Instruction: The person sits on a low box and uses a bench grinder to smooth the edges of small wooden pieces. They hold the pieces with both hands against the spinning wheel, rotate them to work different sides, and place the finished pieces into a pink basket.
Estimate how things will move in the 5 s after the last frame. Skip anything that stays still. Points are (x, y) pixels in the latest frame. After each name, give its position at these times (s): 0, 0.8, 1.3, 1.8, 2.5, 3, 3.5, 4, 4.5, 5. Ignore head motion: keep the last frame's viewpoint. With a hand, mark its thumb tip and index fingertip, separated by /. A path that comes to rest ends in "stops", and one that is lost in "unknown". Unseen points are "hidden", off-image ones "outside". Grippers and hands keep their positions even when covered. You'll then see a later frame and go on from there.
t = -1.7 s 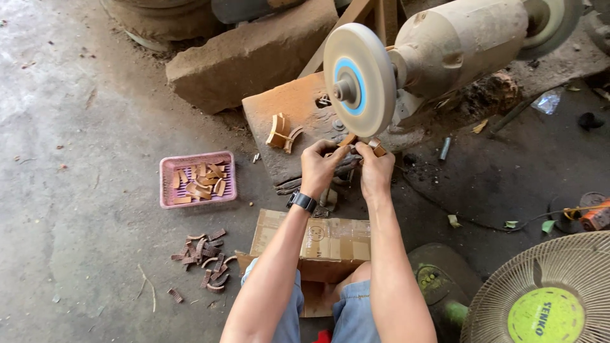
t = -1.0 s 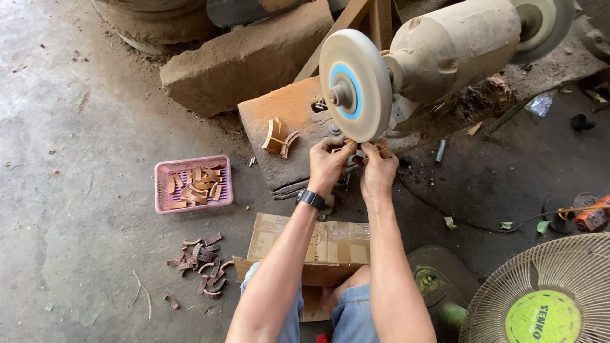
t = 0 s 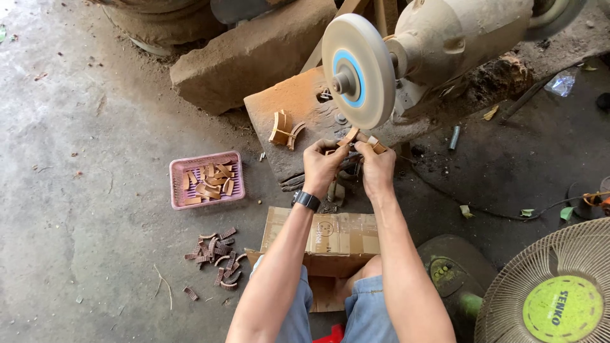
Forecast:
small curved wooden piece: (349, 136) (345, 143) (354, 136) (339, 134) (344, 138) (343, 140) (345, 141) (334, 149) hidden hidden
small curved wooden piece: hidden hidden hidden hidden hidden hidden hidden hidden (345, 159) (351, 142)
left hand: (347, 146)/(341, 145) (343, 146)/(339, 134) (348, 140)/(345, 145) (333, 140)/(331, 140) (344, 143)/(337, 146) (340, 146)/(335, 147) (345, 145)/(338, 147) (332, 138)/(344, 155) (339, 146)/(346, 157) (351, 153)/(348, 145)
right hand: (358, 145)/(357, 133) (351, 150)/(350, 144) (364, 141)/(366, 137) (346, 139)/(347, 134) (354, 142)/(354, 133) (352, 146)/(351, 136) (357, 143)/(356, 132) (358, 144)/(361, 141) (350, 149)/(349, 142) (357, 146)/(358, 148)

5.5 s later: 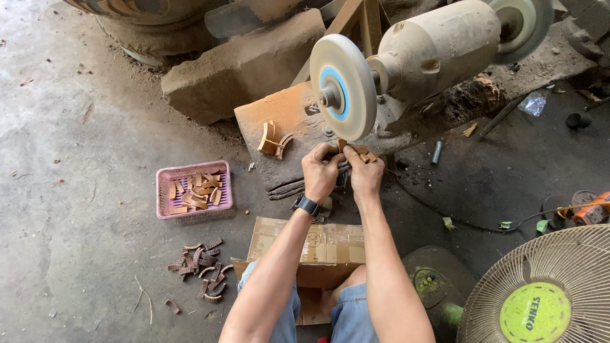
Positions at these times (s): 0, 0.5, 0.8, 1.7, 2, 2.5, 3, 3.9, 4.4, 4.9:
small curved wooden piece: (342, 146) (340, 145) (340, 146) (342, 147) (342, 147) (342, 147) (344, 148) (337, 154) (342, 146) (356, 147)
handful of curved wooden pieces: (367, 156) (364, 155) (364, 155) (366, 156) (366, 157) (367, 157) (370, 157) (358, 160) (368, 155) (386, 152)
left hand: (341, 154)/(337, 152) (340, 155)/(336, 152) (340, 154)/(336, 151) (341, 155)/(338, 152) (342, 155)/(338, 151) (343, 154)/(340, 151) (345, 153)/(341, 148) (340, 166)/(335, 161) (331, 150)/(330, 148) (350, 145)/(351, 144)
right hand: (348, 148)/(348, 148) (346, 147)/(346, 149) (346, 147)/(346, 147) (348, 148)/(348, 148) (348, 148)/(349, 147) (349, 147)/(350, 147) (351, 146)/(351, 148) (340, 157)/(341, 155) (347, 149)/(352, 141) (368, 139)/(369, 140)

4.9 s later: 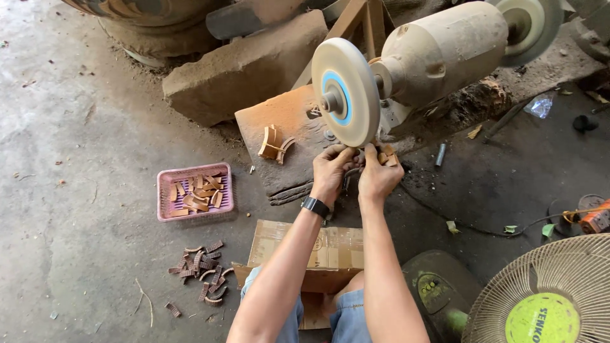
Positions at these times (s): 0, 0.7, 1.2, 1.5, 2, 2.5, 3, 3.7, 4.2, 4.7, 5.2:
small curved wooden piece: (356, 150) (343, 150) (343, 147) (346, 148) (338, 150) (339, 151) (356, 146) (338, 147) stops
handful of curved wooden pieces: (387, 155) (372, 155) (369, 154) (377, 154) (367, 157) (359, 155) (382, 158) (366, 153) (365, 153) (359, 155) (365, 157)
left hand: (350, 148)/(351, 147) (341, 156)/(337, 155) (341, 154)/(335, 154) (347, 147)/(343, 147) (339, 153)/(334, 153) (338, 153)/(333, 141) (347, 146)/(349, 147) (336, 154)/(330, 149) (340, 151)/(334, 152) (336, 156)/(330, 158) (338, 155)/(332, 157)
right hand: (369, 142)/(370, 143) (353, 153)/(353, 149) (351, 154)/(353, 148) (357, 148)/(357, 142) (350, 154)/(350, 145) (343, 156)/(343, 152) (363, 145)/(363, 144) (348, 151)/(348, 145) (349, 153)/(347, 142) (344, 156)/(343, 147) (348, 156)/(347, 148)

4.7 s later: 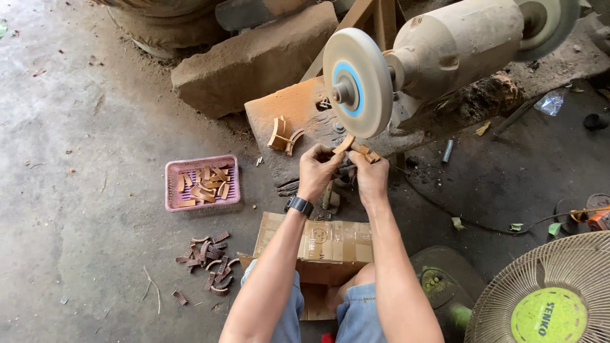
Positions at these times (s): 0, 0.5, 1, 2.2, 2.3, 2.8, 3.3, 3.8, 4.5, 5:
small curved wooden piece: (343, 145) (347, 145) (312, 168) hidden hidden hidden hidden hidden hidden hidden
handful of curved wooden pieces: (367, 153) (373, 155) (328, 160) hidden hidden hidden hidden hidden hidden hidden
banded bundle of curved wooden pieces: (278, 134) (278, 134) (278, 134) (278, 134) (278, 134) (275, 124) (289, 147) (286, 159) (285, 175) (276, 123)
small stack of curved wooden pieces: hidden hidden hidden hidden hidden hidden (306, 149) (316, 162) (310, 175) (325, 198)
left hand: (343, 154)/(336, 156) (345, 152)/(338, 154) (290, 169)/(291, 166) (170, 175)/(178, 179) (171, 167)/(169, 166) (283, 122)/(271, 119) (292, 153)/(285, 145) (288, 166)/(289, 153) (286, 186)/(285, 168) (275, 126)/(273, 120)
right hand: (351, 154)/(350, 144) (355, 154)/(354, 146) (312, 171)/(312, 175) (298, 216)/(296, 195) (296, 220)/(296, 199) (314, 216)/(314, 198) (301, 159)/(313, 140) (326, 159)/(326, 157) (290, 175)/(293, 169) (335, 179)/(324, 183)

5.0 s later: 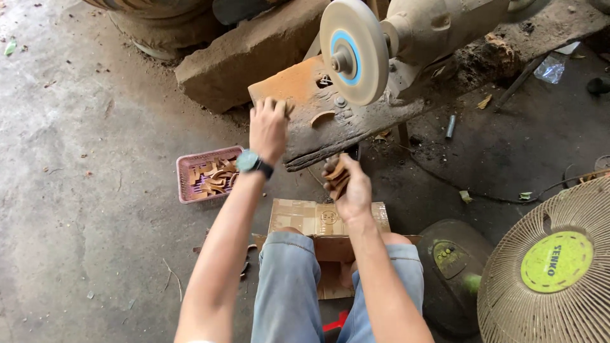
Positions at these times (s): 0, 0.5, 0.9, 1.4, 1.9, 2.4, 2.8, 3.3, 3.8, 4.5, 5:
thin curved wooden strip: (322, 117) (324, 122) (330, 172) hidden hidden hidden hidden hidden hidden hidden hidden
small stack of curved wooden pieces: (336, 175) (365, 181) (361, 175) (346, 175) (353, 141) (348, 134) stops
small curved wooden piece: hidden hidden hidden hidden (371, 137) (359, 120) stops
left hand: (285, 112)/(283, 107) (312, 128)/(314, 121) (328, 162)/(333, 151) (327, 148)/(342, 158) (373, 151)/(366, 149) (357, 132)/(355, 127) (356, 131)/(354, 126) (352, 132)/(351, 127) stops
right hand: (346, 156)/(335, 161) (375, 162)/(364, 161) (367, 159)/(364, 158) (371, 148)/(370, 132) (382, 130)/(380, 120) (363, 125)/(361, 122) stops

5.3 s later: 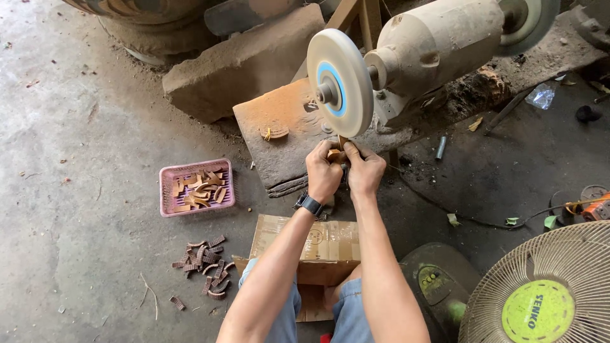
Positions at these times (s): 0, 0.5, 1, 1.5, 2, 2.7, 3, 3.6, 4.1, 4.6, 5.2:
small stack of curved wooden pieces: (335, 155) (336, 153) (335, 156) (336, 154) (333, 157) (321, 149) stops
left hand: (336, 156)/(339, 148) (338, 156)/(342, 146) (338, 155)/(341, 148) (342, 154)/(344, 146) (338, 155)/(338, 148) (337, 143)/(335, 142) (340, 136)/(339, 137) (325, 143)/(317, 132) (346, 142)/(340, 144) (342, 140)/(338, 143) (339, 146)/(333, 148)
right hand: (347, 144)/(349, 140) (349, 143)/(350, 139) (348, 143)/(350, 138) (350, 143)/(352, 137) (346, 143)/(347, 138) (350, 141)/(351, 136) (354, 132)/(356, 127) (339, 140)/(340, 135) (353, 144)/(350, 132) (349, 145)/(347, 130) (348, 146)/(346, 133)

